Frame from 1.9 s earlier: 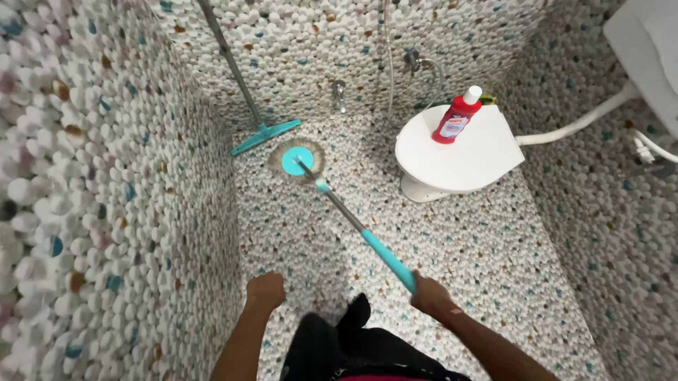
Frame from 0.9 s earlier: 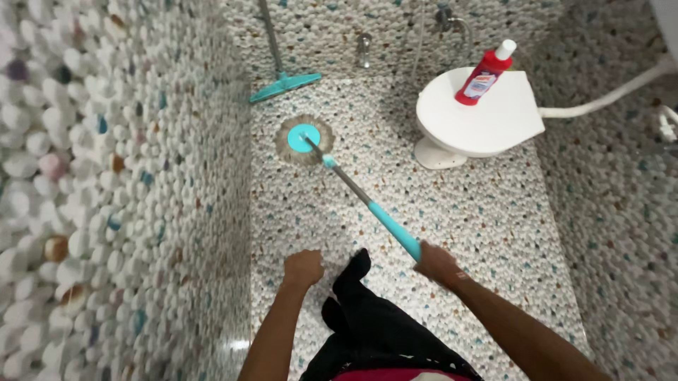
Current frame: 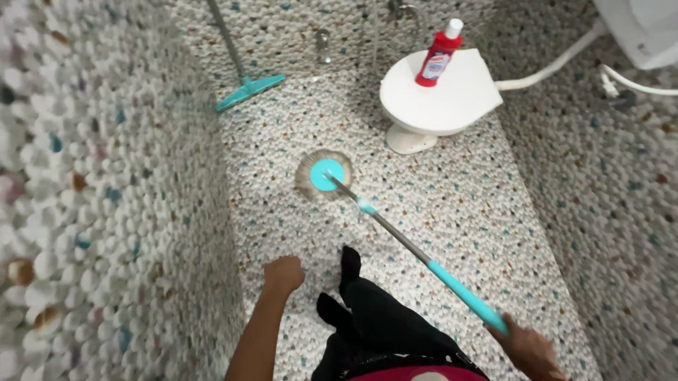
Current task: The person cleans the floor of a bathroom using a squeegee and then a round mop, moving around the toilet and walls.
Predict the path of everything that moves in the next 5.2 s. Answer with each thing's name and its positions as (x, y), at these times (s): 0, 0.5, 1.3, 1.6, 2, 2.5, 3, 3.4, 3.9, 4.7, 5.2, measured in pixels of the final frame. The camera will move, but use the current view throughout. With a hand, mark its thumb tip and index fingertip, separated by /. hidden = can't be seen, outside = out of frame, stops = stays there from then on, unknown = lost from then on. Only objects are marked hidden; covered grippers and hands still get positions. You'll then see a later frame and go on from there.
round mop with turquoise handle: (400, 237) (406, 210) (453, 258) (484, 280) (476, 237) (488, 258) (486, 282) (497, 204) (497, 271) (503, 216) (509, 172)
left hand: (296, 274)/(293, 270) (312, 264)/(310, 262) (371, 268)/(368, 266) (398, 269)/(395, 265) (373, 270)/(369, 266) (395, 262)/(390, 259) (405, 262)/(400, 260) (415, 268)/(404, 259) (418, 269)/(408, 261) (437, 263)/(427, 257) (445, 246)/(433, 237)
right hand: (490, 333)/(504, 313) (453, 298)/(471, 307) (536, 369)/(555, 358) outside (497, 330)/(507, 348) (520, 362)/outside outside (502, 270)/(503, 284) (516, 375)/outside (504, 300)/(509, 315) (514, 232)/(518, 242)

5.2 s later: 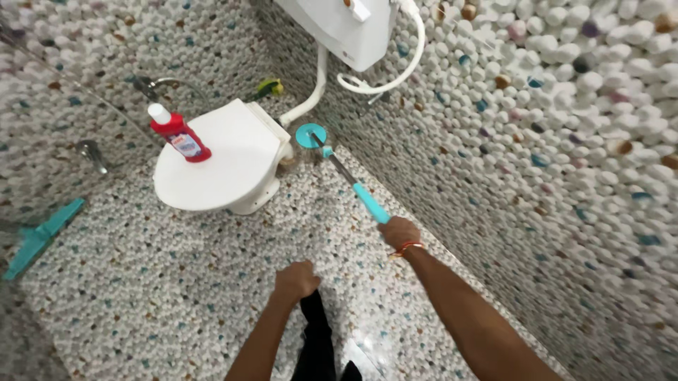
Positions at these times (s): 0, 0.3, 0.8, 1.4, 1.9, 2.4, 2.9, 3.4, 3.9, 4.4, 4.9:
round mop with turquoise handle: (344, 171) (339, 164) (366, 215) (377, 245) (357, 221) (378, 279) (378, 288) (365, 240) (388, 325) (375, 279) (372, 267)
left hand: (317, 281)/(306, 275) (302, 293)/(291, 287) (282, 306)/(274, 299) (282, 337)/(274, 333) (266, 360)/(261, 356) (258, 375)/(255, 370) (276, 366)/(271, 359) (252, 376)/(249, 369) (286, 360)/(284, 355) (275, 363)/(274, 357) (261, 365)/(261, 359)
right hand: (377, 226)/(389, 231) (383, 223)/(398, 225) (412, 299)/(432, 307) (417, 334)/(434, 349) (386, 296)/(401, 307) outside outside (389, 315)/(404, 328) outside outside (407, 374)/(427, 378)

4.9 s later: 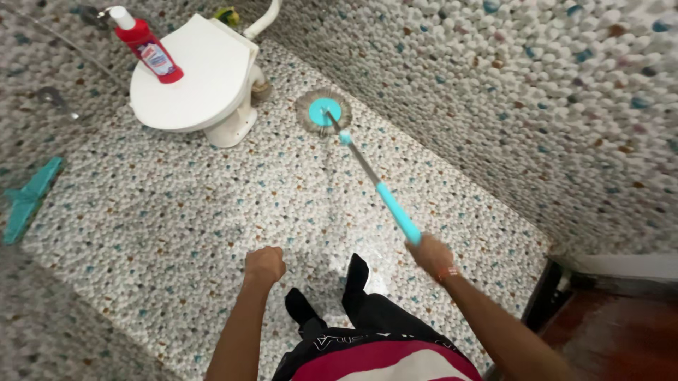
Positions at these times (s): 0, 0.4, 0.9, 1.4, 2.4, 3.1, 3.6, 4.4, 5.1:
round mop with turquoise handle: (363, 164) (398, 251) (374, 197) (372, 172) (383, 167) (414, 250) (398, 195) (413, 260) (442, 191)
left hand: (278, 261)/(276, 259) (303, 257)/(302, 255) (291, 258)/(289, 255) (281, 265)/(280, 262) (271, 288)/(267, 285) (295, 279)/(293, 277) (291, 270)/(290, 267) (293, 261)/(292, 259) (311, 258)/(309, 258)
right hand: (407, 246)/(423, 247) (458, 354)/(479, 361) (421, 287)/(437, 295) (412, 246)/(431, 255) (418, 238)/(435, 248) (456, 365)/outside (414, 277)/(426, 291) (438, 380)/outside (504, 289)/(522, 292)

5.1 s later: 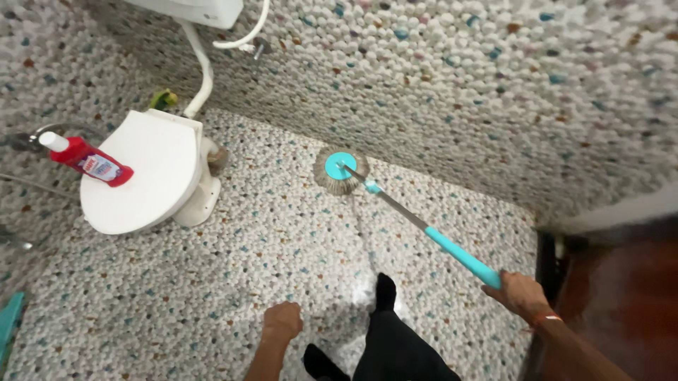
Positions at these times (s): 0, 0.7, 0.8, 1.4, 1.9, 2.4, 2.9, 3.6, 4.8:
round mop with turquoise handle: (403, 210) (361, 178) (347, 171) (313, 148) (411, 194) (463, 228) (434, 237) (352, 207) (369, 180)
left hand: (293, 316)/(292, 315) (320, 289)/(316, 288) (319, 291)/(313, 291) (308, 304)/(300, 304) (324, 270)/(318, 270) (348, 250)/(343, 249) (329, 254)/(324, 252) (330, 255)/(314, 258) (303, 193)/(290, 185)
right hand: (487, 289)/(504, 287) (442, 240)/(452, 233) (423, 230)/(432, 225) (379, 193)/(393, 189) (508, 254)/(530, 248) (573, 319)/(592, 317) (502, 351)/(517, 354) (317, 247)/(311, 250) (319, 181)/(312, 185)

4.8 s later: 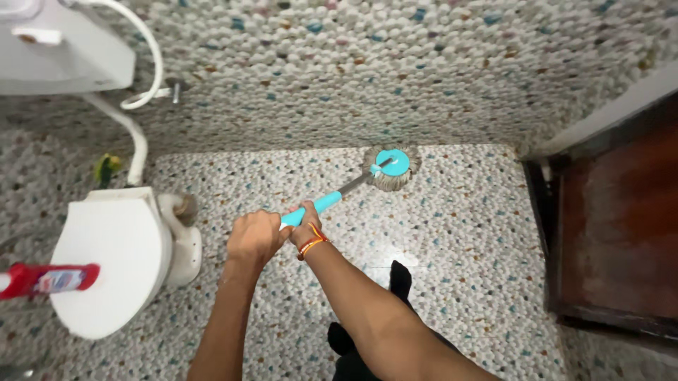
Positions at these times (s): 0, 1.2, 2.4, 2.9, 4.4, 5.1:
round mop with turquoise handle: (353, 184) (476, 157) (475, 211) (414, 173) (442, 267) (452, 354)
left hand: (291, 230)/(274, 227) (414, 183)/(411, 185) (404, 203)/(398, 199) (362, 211)/(358, 211) (349, 321)/(340, 309) (362, 368)/(359, 360)
right hand: (304, 200)/(298, 207) (427, 169)/(420, 173) (422, 193)/(411, 197) (368, 187)/(364, 198) (441, 372)/(460, 368) outside

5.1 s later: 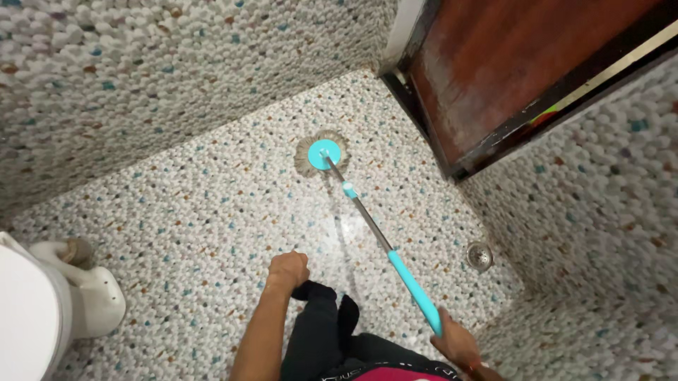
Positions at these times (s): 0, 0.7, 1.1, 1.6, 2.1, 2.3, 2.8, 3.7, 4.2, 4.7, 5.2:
round mop with turquoise handle: (372, 224) (336, 172) (344, 180) (359, 205) (348, 163) (355, 173) (379, 218) (372, 191) (382, 204) (363, 157) (387, 219)
left hand: (301, 269)/(299, 266) (276, 304)/(272, 300) (267, 325)/(263, 321) (285, 319)/(278, 315) (258, 308)/(255, 309) (251, 315)/(249, 318) (261, 308)/(260, 315) (265, 312)/(263, 313) (272, 296)/(270, 297) (262, 306)/(260, 306) (284, 292)/(281, 293)
right hand: (430, 336)/(440, 310) (370, 245)/(383, 239) (379, 258)/(394, 245) (404, 288)/(416, 280) (384, 220)/(396, 219) (401, 237)/(411, 239) (426, 305)/(437, 301) (418, 265)/(430, 264) (429, 287)/(442, 284) (388, 212)/(400, 209) (438, 319)/(447, 306)

